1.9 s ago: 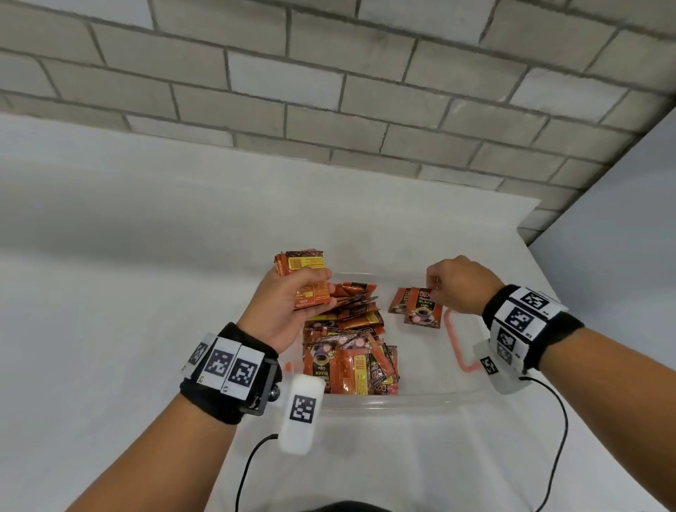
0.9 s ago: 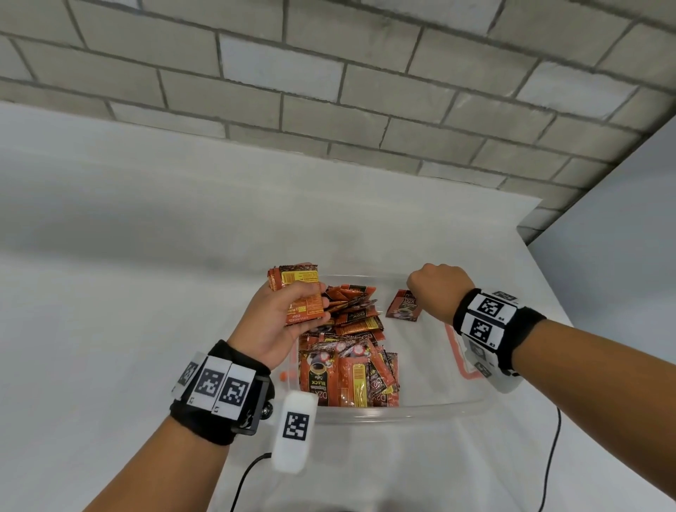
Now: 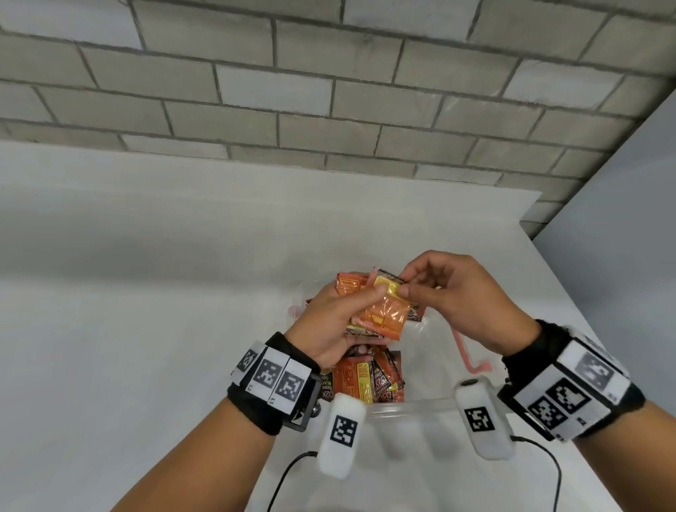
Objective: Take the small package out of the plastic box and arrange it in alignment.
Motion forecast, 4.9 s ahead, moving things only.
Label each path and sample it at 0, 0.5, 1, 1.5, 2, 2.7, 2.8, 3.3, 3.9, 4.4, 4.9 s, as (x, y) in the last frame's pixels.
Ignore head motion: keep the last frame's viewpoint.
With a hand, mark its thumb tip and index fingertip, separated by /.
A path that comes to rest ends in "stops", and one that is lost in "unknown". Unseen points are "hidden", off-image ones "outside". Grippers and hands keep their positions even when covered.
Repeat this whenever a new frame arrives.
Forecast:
first stack of orange coffee sachets: (355, 292) (351, 286) (350, 300) (291, 295) (287, 293) (285, 295) (286, 295) (298, 297) (352, 291) (350, 283) (355, 281)
orange and black coffee sachet: (387, 305) (386, 291) (389, 314) (412, 309) (405, 306) (404, 306) (404, 305) (407, 307) (412, 311) stops
orange and black coffee sachet: hidden hidden hidden hidden hidden hidden hidden hidden (377, 300) (382, 285) (401, 280)
left hand: (387, 289)/(391, 286) (380, 289)/(386, 280) (377, 302)/(380, 289) (310, 273)/(313, 272) (304, 273)/(308, 273) (300, 276)/(307, 275) (299, 283)/(306, 276) (310, 294)/(314, 286) (389, 299)/(391, 290) (382, 282)/(386, 268) (386, 282)/(386, 264)
right hand: (396, 290)/(398, 281) (394, 319)/(397, 313) (399, 302)/(397, 293) (431, 315)/(427, 310) (425, 302)/(424, 301) (426, 285)/(429, 290) (425, 285)/(425, 289) (428, 297)/(429, 288) (385, 296)/(386, 278) (394, 316)/(398, 302) (412, 265)/(391, 249)

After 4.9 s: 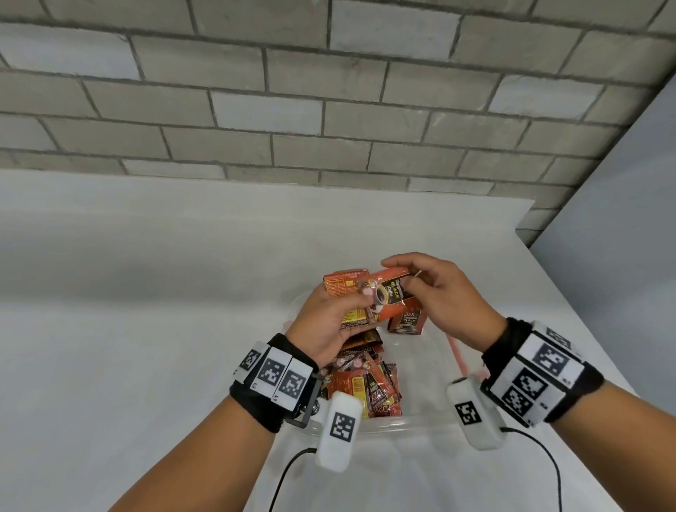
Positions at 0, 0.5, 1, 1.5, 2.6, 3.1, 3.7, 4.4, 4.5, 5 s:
first stack of orange coffee sachets: (346, 295) (285, 298) (271, 314) (276, 317) (288, 324) (314, 323) (354, 304) (342, 303) (341, 303) (307, 296)
orange and black coffee sachet: (392, 292) (404, 301) (401, 320) stops
orange and black coffee sachet: hidden hidden hidden hidden hidden hidden (383, 288) (370, 289) (375, 290) (414, 297)
left hand: (377, 295)/(377, 277) (299, 275)/(304, 276) (284, 292)/(290, 291) (287, 294)/(296, 293) (300, 300)/(309, 301) (327, 313)/(330, 299) (369, 270)/(382, 282) (367, 288)/(370, 278) (367, 289)/(369, 275) (322, 271)/(332, 269)
right hand: (402, 277)/(381, 262) (414, 293)/(409, 285) (420, 317)/(416, 320) (417, 305)/(419, 307) (423, 305)/(425, 306) (385, 303)/(390, 295) (395, 302)/(404, 297) (389, 291)/(376, 272) (392, 277)/(367, 262) (427, 293)/(427, 289)

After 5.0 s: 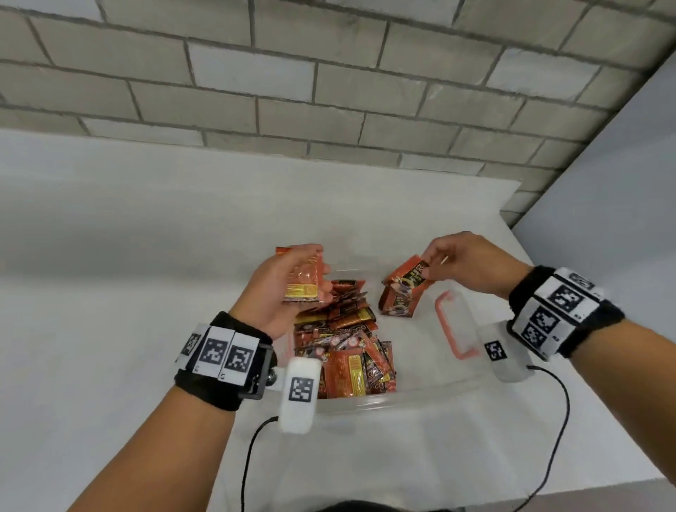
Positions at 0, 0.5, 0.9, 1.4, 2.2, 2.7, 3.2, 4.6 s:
first stack of orange coffee sachets: (302, 274) (291, 290) (293, 291) (293, 292) (367, 290) (397, 270) (423, 277) (397, 302)
orange and black coffee sachet: (410, 277) (399, 299) (397, 300) (398, 301) (406, 308) (406, 308) (406, 308) hidden
left hand: (320, 248)/(328, 247) (306, 261)/(315, 262) (310, 265)/(319, 264) (310, 265)/(318, 264) (376, 278)/(380, 270) (389, 268)/(392, 249) (411, 265)/(408, 260) (284, 313)/(285, 287)
right hand: (423, 273)/(423, 269) (415, 294)/(416, 293) (411, 290)/(413, 289) (408, 293)/(413, 289) (383, 277)/(381, 266) (416, 304)/(424, 281) (432, 265)/(420, 250) (412, 290)/(413, 289)

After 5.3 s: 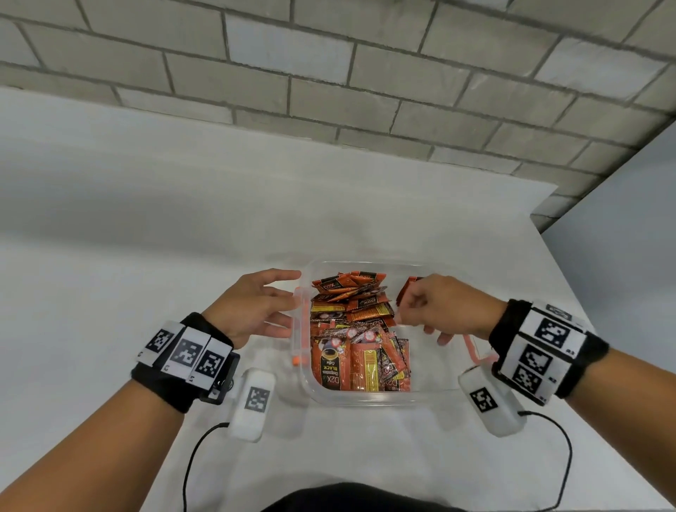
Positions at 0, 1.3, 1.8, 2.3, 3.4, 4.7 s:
second stack of orange coffee sachets: (365, 362) (344, 358) (400, 305) (405, 282) (400, 285) (405, 298)
left hand: (301, 299)/(304, 275) (299, 301)/(304, 277) (292, 261)/(291, 251) (417, 278)/(439, 280) (401, 274)/(411, 271) (392, 286)/(408, 295)
right hand: (393, 319)/(402, 320) (332, 361)/(328, 322) (401, 312)/(393, 274) (408, 287)/(397, 241) (437, 278)/(422, 269) (441, 285)/(432, 277)

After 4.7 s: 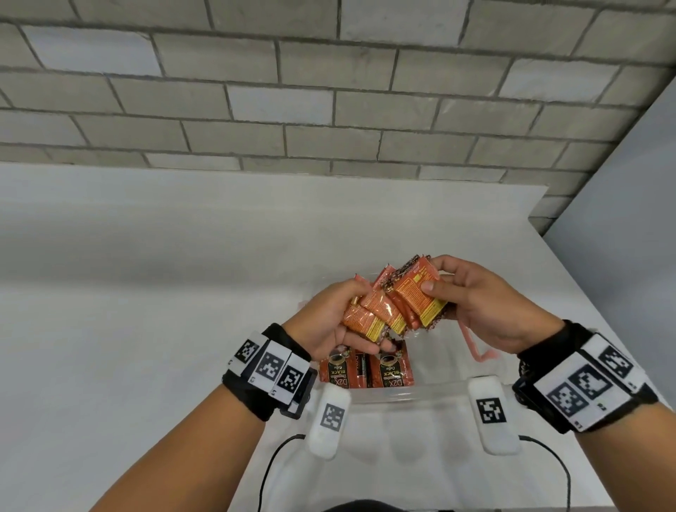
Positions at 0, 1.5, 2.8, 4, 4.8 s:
second stack of orange coffee sachets: (396, 301) (392, 299) (369, 284) (329, 269) (317, 279)
orange and black coffee sachet: hidden hidden (393, 291) (422, 305) (414, 305)
left hand: (376, 287)/(392, 295) (410, 290)/(417, 285) (390, 285)/(399, 277) (343, 258)/(345, 253) (328, 267)/(334, 266)
right hand: (420, 282)/(413, 277) (373, 342)/(367, 241) (396, 323)/(396, 310) (440, 294)/(437, 295) (431, 306)/(427, 312)

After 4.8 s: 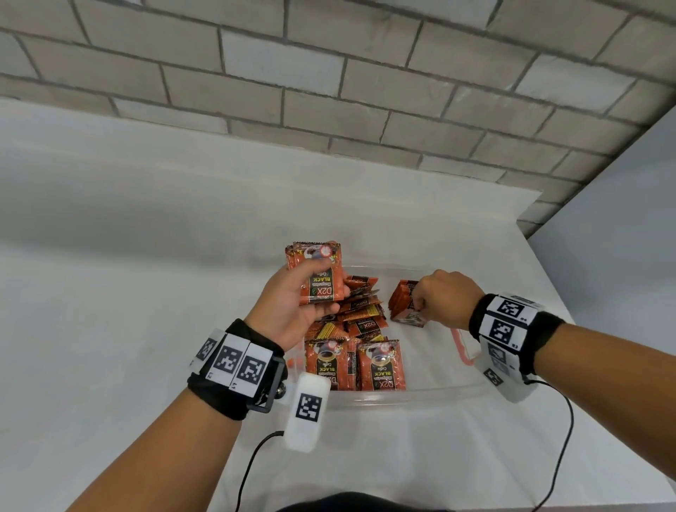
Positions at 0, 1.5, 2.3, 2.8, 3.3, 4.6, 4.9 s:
second stack of orange coffee sachets: (317, 271) (362, 297) (343, 283) (305, 283) (305, 283) (321, 294) (335, 294)
orange and black coffee sachet: (408, 303) (424, 316) (424, 316) hidden hidden hidden hidden
orange and black coffee sachet: hidden (396, 294) (417, 269) (412, 304) (411, 305) (414, 307) (416, 309)
left hand: (330, 259)/(337, 258) (393, 288)/(397, 280) (368, 276)/(370, 270) (322, 270)/(327, 269) (323, 271)/(329, 270) (334, 275)/(342, 279) (342, 278)/(351, 276)
right hand: (425, 305)/(420, 311) (406, 283)/(413, 268) (437, 269)/(431, 266) (432, 310)/(431, 312) (430, 308)/(436, 311) (430, 307)/(443, 303) (412, 300)/(423, 293)

